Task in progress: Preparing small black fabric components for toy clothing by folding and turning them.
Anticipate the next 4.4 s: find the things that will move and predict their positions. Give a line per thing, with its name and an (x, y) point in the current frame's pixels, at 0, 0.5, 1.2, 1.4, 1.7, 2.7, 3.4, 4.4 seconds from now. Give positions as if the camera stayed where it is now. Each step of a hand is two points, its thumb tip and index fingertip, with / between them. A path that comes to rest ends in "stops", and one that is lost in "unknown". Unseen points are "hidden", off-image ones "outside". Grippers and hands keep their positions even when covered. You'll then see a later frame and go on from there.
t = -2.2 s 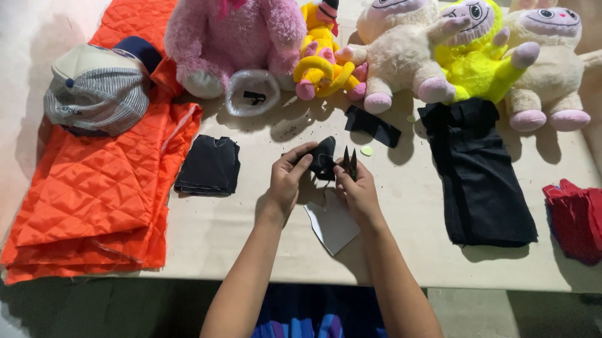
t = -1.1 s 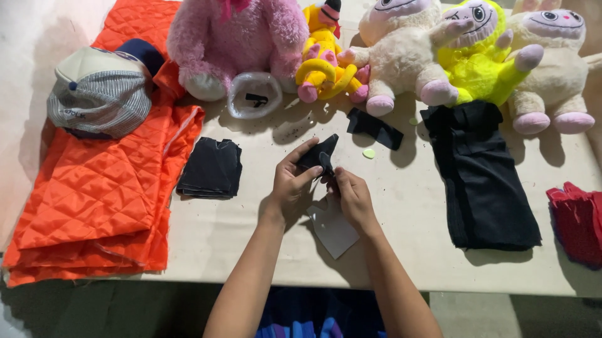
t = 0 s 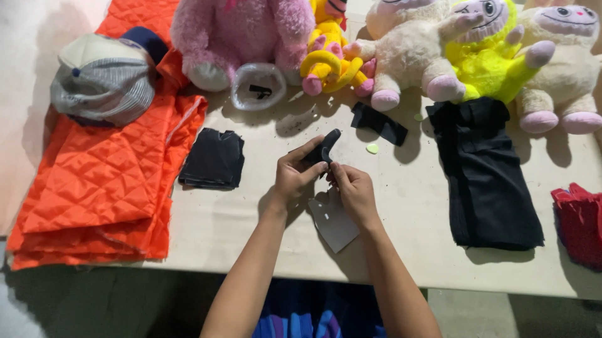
black thread snips: (331, 170) (329, 170) (337, 173) (337, 174) (336, 174) (337, 170) (339, 168) (356, 165)
left hand: (327, 166)/(317, 137) (323, 163)/(315, 141) (334, 175)/(324, 141) (333, 174)/(322, 140) (333, 172)/(321, 135) (335, 181)/(317, 139) (327, 171)/(306, 127) (338, 177)/(324, 135)
right hand: (335, 160)/(327, 180) (337, 162)/(326, 177) (341, 161)/(333, 185) (341, 161)/(332, 183) (341, 161)/(332, 183) (339, 161)/(332, 183) (349, 160)/(334, 175) (338, 168)/(338, 168)

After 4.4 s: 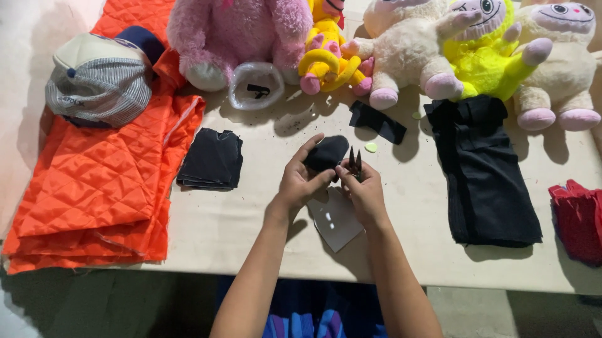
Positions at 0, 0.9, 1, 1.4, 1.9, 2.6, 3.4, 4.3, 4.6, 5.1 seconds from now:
small black fabric piece: (326, 153) (323, 161) (322, 159) (311, 151) (312, 154) (319, 151) (318, 150) (315, 146) (319, 148) (321, 150)
black thread snips: (355, 163) (356, 159) (349, 161) (329, 170) (331, 169) (334, 172) stops
left hand: (337, 176)/(323, 134) (314, 156)/(323, 144) (317, 155)/(321, 146) (315, 154)/(306, 140) (319, 158)/(307, 139) (330, 171)/(315, 137) (329, 170)/(314, 133) (327, 168)/(307, 129) (331, 172)/(313, 130) (333, 173)/(316, 131)
right hand: (337, 167)/(337, 167) (344, 165)/(339, 158) (342, 168)/(335, 162) (339, 165)/(321, 173) (338, 163)/(325, 183) (338, 161)/(330, 183) (340, 161)/(333, 181) (341, 159)/(332, 182) (340, 161)/(331, 183) (342, 160)/(336, 185)

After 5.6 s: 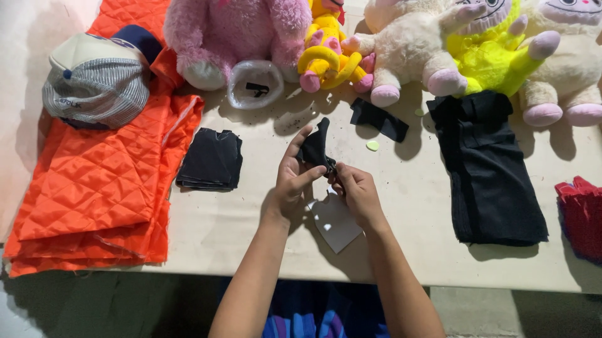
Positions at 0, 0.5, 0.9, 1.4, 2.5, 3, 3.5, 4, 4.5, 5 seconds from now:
small black fabric piece: (315, 146) (321, 148) (318, 147) (318, 148) (310, 153) (319, 157) (317, 157) (323, 157) (331, 172) (325, 169)
black thread snips: (332, 169) (336, 172) (338, 168) (336, 172) (349, 161) (364, 160) (349, 160) (355, 160) (361, 161) (358, 155)
left hand: (327, 170)/(307, 125) (332, 175)/(313, 130) (332, 171)/(310, 127) (333, 171)/(311, 128) (300, 179)/(303, 129) (331, 182)/(317, 135) (323, 172)/(315, 140) (327, 169)/(315, 135) (344, 178)/(338, 156) (322, 159)/(322, 144)
right hand: (341, 162)/(331, 183) (340, 161)/(331, 184) (345, 158)/(338, 181) (340, 160)/(333, 185) (359, 155)/(338, 167) (342, 163)/(344, 161) (331, 168)/(332, 167) (339, 167)/(340, 164) (344, 169)/(345, 168) (337, 161)/(337, 156)

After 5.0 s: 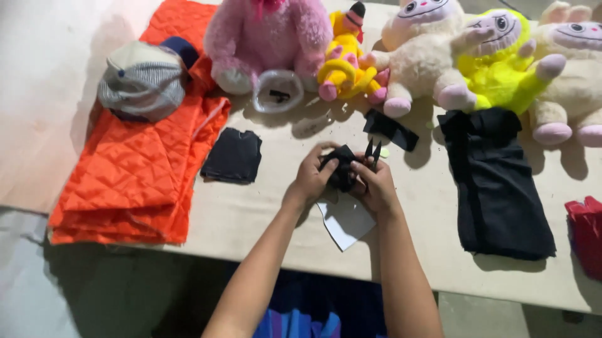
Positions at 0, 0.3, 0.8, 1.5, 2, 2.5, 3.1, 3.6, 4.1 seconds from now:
small black fabric piece: (340, 166) (338, 161) (336, 159) (335, 137) (336, 141) (337, 142) (336, 141) (338, 144) (336, 139)
black thread snips: (372, 155) (381, 151) (360, 150) (361, 138) (355, 143) (352, 146) (352, 143) (354, 148) (350, 144)
left hand: (337, 157)/(339, 144) (327, 154)/(341, 148) (340, 151)/(343, 140) (345, 143)/(344, 123) (346, 152)/(347, 129) (347, 154)/(349, 129) (348, 152)/(346, 126) (350, 157)/(351, 131) (349, 152)/(345, 122)
right hand: (352, 159)/(352, 155) (359, 156)/(358, 149) (356, 153)/(354, 147) (366, 135)/(363, 146) (357, 138)/(362, 149) (351, 139)/(354, 149) stops

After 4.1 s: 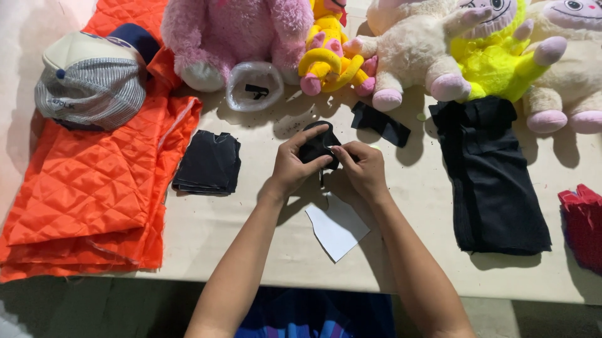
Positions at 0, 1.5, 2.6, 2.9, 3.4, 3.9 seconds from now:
small black fabric piece: (319, 146) (322, 149) (321, 150) (314, 154) (310, 154) (307, 146)
black thread snips: (334, 149) (335, 148) (344, 150) (343, 139) (335, 142) (323, 143)
left hand: (334, 160)/(327, 126) (339, 159)/(323, 120) (319, 140)/(321, 123) (312, 141)/(313, 123) (312, 141)/(312, 128) (314, 139)/(308, 116)
right hand: (336, 145)/(334, 154) (339, 143)/(334, 168) (352, 139)/(340, 162) (350, 133)/(345, 149) (344, 145)/(336, 139) (332, 150)/(325, 149)

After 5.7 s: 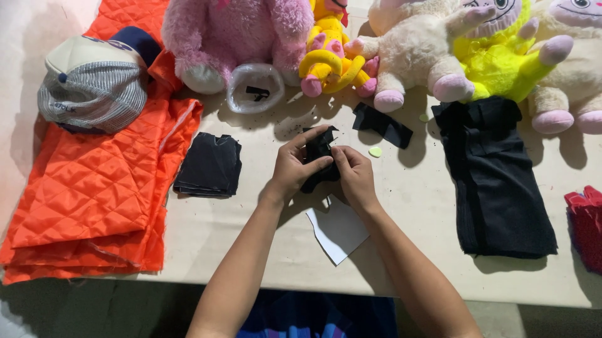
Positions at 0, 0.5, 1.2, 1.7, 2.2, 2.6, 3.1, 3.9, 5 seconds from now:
small black fabric piece: (320, 158) (320, 158) (321, 159) (324, 159) (321, 158) (314, 167) (318, 175) (307, 162) (312, 169)
black thread snips: (332, 149) (332, 149) (335, 148) (336, 146) (334, 147) (350, 144) (364, 132) (330, 153) (333, 154)
left hand: (333, 160)/(324, 124) (333, 161)/(325, 124) (336, 163)/(326, 122) (337, 164)/(327, 121) (334, 161)/(323, 120) (322, 148)/(323, 126) (326, 159)/(326, 133) (314, 143)/(309, 127) (326, 157)/(324, 134)
right hand: (338, 146)/(326, 151) (338, 146)/(327, 152) (339, 145)/(328, 151) (340, 145)/(329, 150) (340, 144)/(329, 151) (342, 144)/(348, 129) (346, 142)/(346, 138) (335, 147)/(331, 159) (336, 146)/(332, 159)

